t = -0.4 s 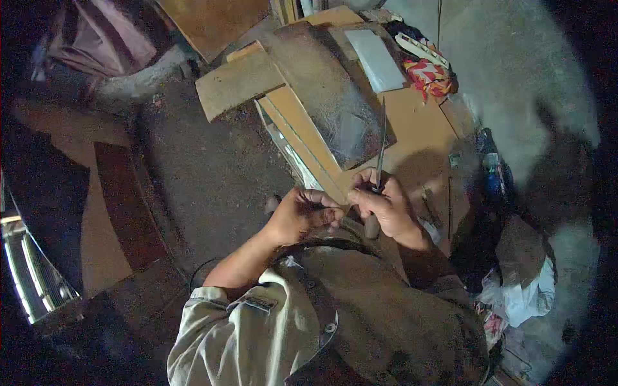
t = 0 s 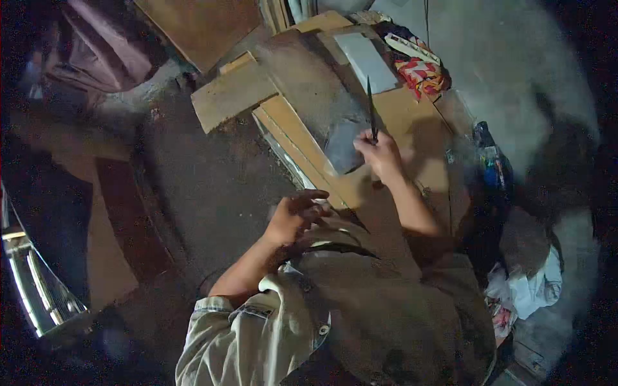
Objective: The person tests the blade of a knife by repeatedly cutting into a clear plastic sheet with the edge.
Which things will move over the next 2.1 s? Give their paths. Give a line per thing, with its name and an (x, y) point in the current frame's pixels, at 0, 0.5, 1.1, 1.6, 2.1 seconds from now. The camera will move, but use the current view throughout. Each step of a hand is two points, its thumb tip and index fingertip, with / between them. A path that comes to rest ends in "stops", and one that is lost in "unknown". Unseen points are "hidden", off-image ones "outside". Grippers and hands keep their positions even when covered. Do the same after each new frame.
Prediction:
knife with dark pointed blade: (373, 125) (389, 127) (472, 207) hidden hidden
left hand: (326, 210)/(327, 201) (327, 210)/(330, 198) (349, 194)/(347, 188) (359, 194)/(353, 191) (356, 194)/(353, 191)
right hand: (356, 144)/(360, 144) (378, 143)/(384, 139) (464, 206)/(470, 203) (467, 170)/(472, 178) (463, 177)/(469, 180)

